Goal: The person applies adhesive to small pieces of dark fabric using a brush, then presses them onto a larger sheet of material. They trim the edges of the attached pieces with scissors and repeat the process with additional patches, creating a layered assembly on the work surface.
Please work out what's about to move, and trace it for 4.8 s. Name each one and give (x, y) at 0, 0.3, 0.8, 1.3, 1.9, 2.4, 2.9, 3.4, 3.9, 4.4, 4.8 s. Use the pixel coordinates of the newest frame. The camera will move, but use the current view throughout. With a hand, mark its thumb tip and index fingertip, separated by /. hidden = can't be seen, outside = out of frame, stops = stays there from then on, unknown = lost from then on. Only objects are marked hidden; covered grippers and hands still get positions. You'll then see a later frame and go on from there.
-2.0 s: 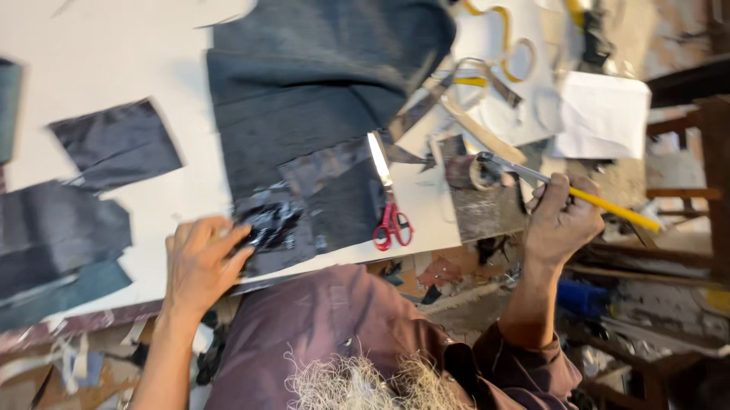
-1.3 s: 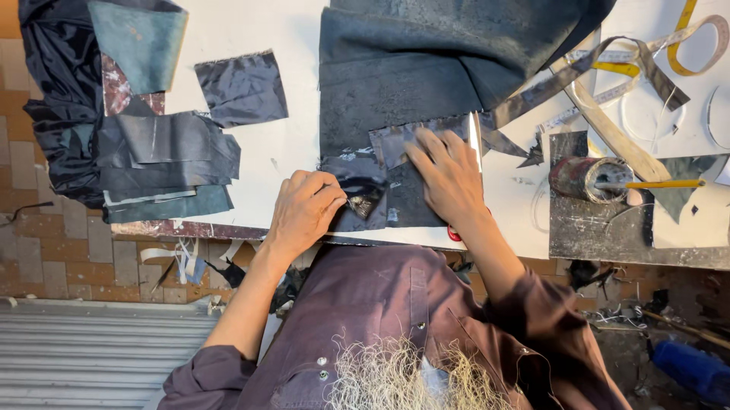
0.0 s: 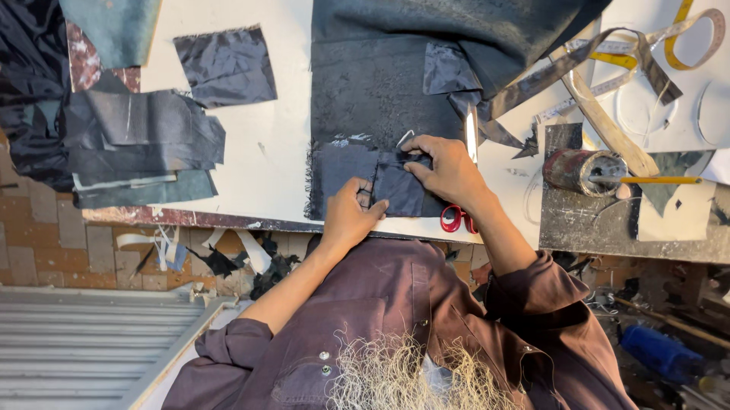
left hand: (386, 203)/(372, 192) (387, 206)/(369, 192) (385, 207)/(364, 190) (385, 209)/(362, 188) (384, 186)/(378, 143) (374, 177)/(375, 151) (384, 218)/(374, 158) (382, 218)/(378, 169) (400, 232)/(392, 175) (389, 233)/(380, 175) (414, 229)/(407, 171)
right hand: (407, 168)/(406, 148) (404, 170)/(403, 150) (400, 169)/(400, 150) (400, 173)/(399, 150) (407, 179)/(402, 162) (418, 182)/(420, 172) (407, 214)/(419, 176) (395, 223)/(413, 170) (392, 204)/(409, 151) (408, 230)/(413, 190) (446, 207)/(461, 180)

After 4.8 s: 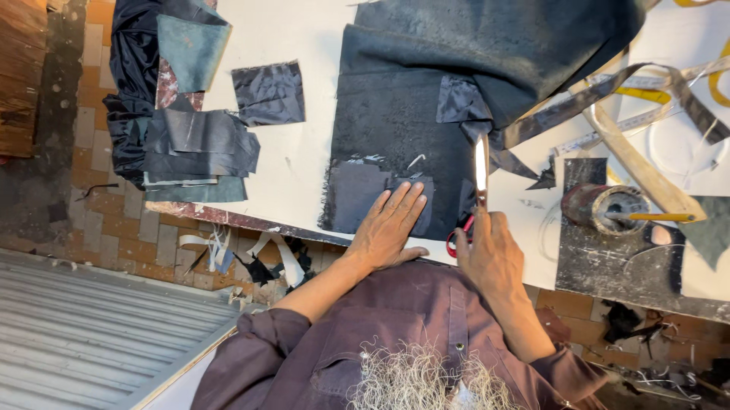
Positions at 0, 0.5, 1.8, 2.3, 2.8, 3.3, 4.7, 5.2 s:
red-handled scissors: (479, 200) (556, 195) (560, 201) stops
large dark leather panel: (439, 85) (439, 85) (440, 88) (440, 89) (443, 93) (440, 98) (441, 76) (453, 69)
small dark satin patch: (413, 203) (413, 203) (406, 185) hidden hidden hidden hidden hidden
left hand: (426, 253)/(423, 195) (397, 234)/(393, 196) (343, 187)/(341, 188) (344, 179)/(325, 190) (348, 172)/(329, 172) (386, 241)/(389, 196) (350, 166)/(351, 159) (358, 117)/(355, 111)
right hand: (459, 234)/(475, 208) (510, 229)/(520, 210) (453, 218)/(463, 206) (478, 210)/(497, 216) (479, 215)/(493, 223) (474, 217)/(493, 206) (421, 207)/(434, 183) (471, 152)/(473, 143)

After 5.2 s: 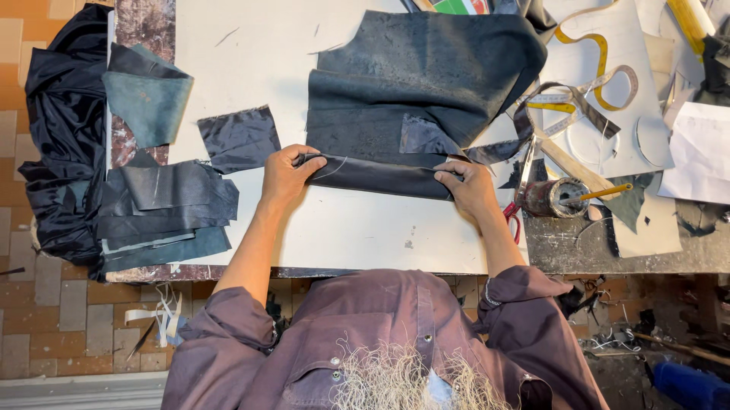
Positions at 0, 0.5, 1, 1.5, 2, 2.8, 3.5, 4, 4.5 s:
yellow-handled glue brush: (598, 194) (598, 194) (598, 194) (598, 194) (598, 194) (598, 194) (591, 199) outside hidden
dark red glue can: (555, 198) (555, 198) (555, 198) (555, 198) (555, 198) (555, 198) (561, 198) (699, 222) (676, 215)
large dark leather panel: (405, 102) (397, 121) (373, 122) (362, 107) stops
square dark satin patch: (240, 139) (240, 139) (240, 139) (240, 139) (240, 139) (240, 139) (222, 119) (303, 206) (321, 234)
left hand: (332, 151)/(327, 147) (339, 183)/(339, 179) (367, 192)/(359, 152) (355, 178)/(342, 142) (322, 193)/(302, 160) (306, 184)/(298, 141) (255, 132)/(239, 112) (326, 197)/(303, 188) (328, 227)/(311, 213)
right hand: (433, 170)/(433, 163) (439, 163)/(442, 145) (412, 62)/(407, 50) (364, 169)/(357, 130) (389, 191)/(391, 153) (472, 79)/(477, 37) (525, 206)/(602, 201) (649, 212)/outside (542, 214)/(568, 204)

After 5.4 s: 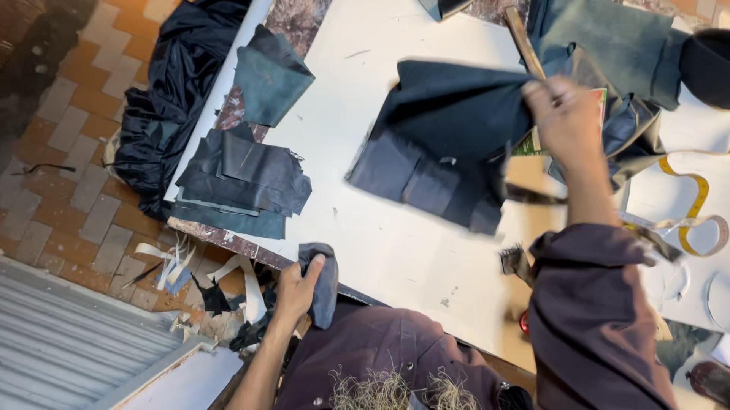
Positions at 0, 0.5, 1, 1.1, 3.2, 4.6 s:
large dark leather panel: (445, 137) (613, 170) outside stops
square dark satin patch: (321, 282) (353, 259) (390, 257) (389, 257) (370, 36) (349, 247)
large blue-grey leather panel: (599, 46) (599, 46) (599, 46) (599, 46) (452, 133) (421, 141)
black satin fabric with trailing strip: (622, 131) (622, 131) (622, 131) (612, 138) hidden (530, 104)
left hand: (322, 258)/(319, 275) (365, 240)/(352, 252) (402, 238)/(395, 238) (400, 237)/(392, 238) (374, 47)/(364, 20) (358, 234)/(341, 227)

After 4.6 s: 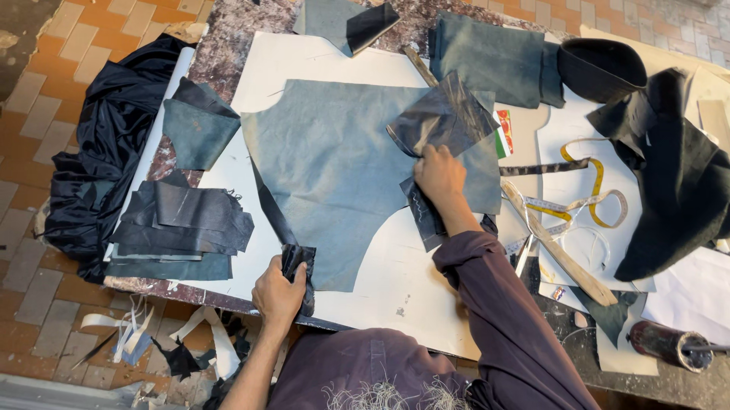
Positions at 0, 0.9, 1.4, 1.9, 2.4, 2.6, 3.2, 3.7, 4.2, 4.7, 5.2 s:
yellow-handled glue brush: (714, 348) (714, 348) (714, 348) (714, 348) (714, 348) (714, 348) (714, 348) (714, 348) (714, 348) (724, 352) outside
square dark satin patch: (299, 277) (242, 132) (182, 49) (366, 203) (381, 176) (430, 268) (414, 303) (416, 264) (419, 263) (429, 269) (413, 260)
large blue-grey leather panel: (348, 165) (373, 146) (288, 187) (356, 186) stops
black satin fabric with trailing strip: (443, 120) (567, 184) stops
left hand: (305, 262)/(288, 258) (245, 127)/(232, 115) (199, 51)/(170, 14) (350, 199)/(366, 177) (389, 184)/(390, 172) (428, 264)/(432, 260) (408, 300)/(409, 293) (408, 266)/(386, 259) (408, 265)/(389, 238) (423, 257)/(429, 244) (457, 301)/(461, 264)
right hand: (416, 149)/(423, 142) (399, 224)/(424, 198) (364, 246)/(366, 211) (397, 287)/(410, 259) (426, 356)/(426, 340) (443, 342)/(463, 312) (429, 300)/(431, 286) (420, 246)/(437, 229) (417, 245)/(440, 223) (504, 285)/(513, 283) (631, 327)/(720, 341)

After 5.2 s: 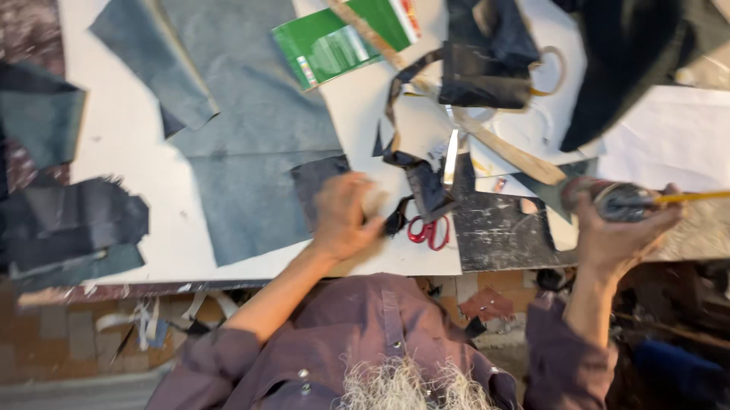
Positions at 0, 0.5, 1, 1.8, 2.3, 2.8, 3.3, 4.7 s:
yellow-handled glue brush: (679, 198) (538, 220) (591, 269) (357, 226) (464, 221) (367, 177) (401, 214) (351, 209)
dark red glue can: (608, 202) (497, 210) stops
left hand: (385, 223)/(376, 184) (497, 238)/(505, 177) (440, 202)/(440, 166) (297, 169)/(279, 161) (301, 171)/(285, 165) (299, 167)/(281, 160) (303, 168)/(300, 161) (298, 170)/(296, 166)
right hand: (572, 198)/(664, 187) (521, 215)/(525, 213) (594, 264)/(571, 261) (342, 218)/(342, 217) (428, 203)/(425, 210) (348, 171)/(349, 167) (375, 212)/(377, 213) (332, 203)/(334, 199)

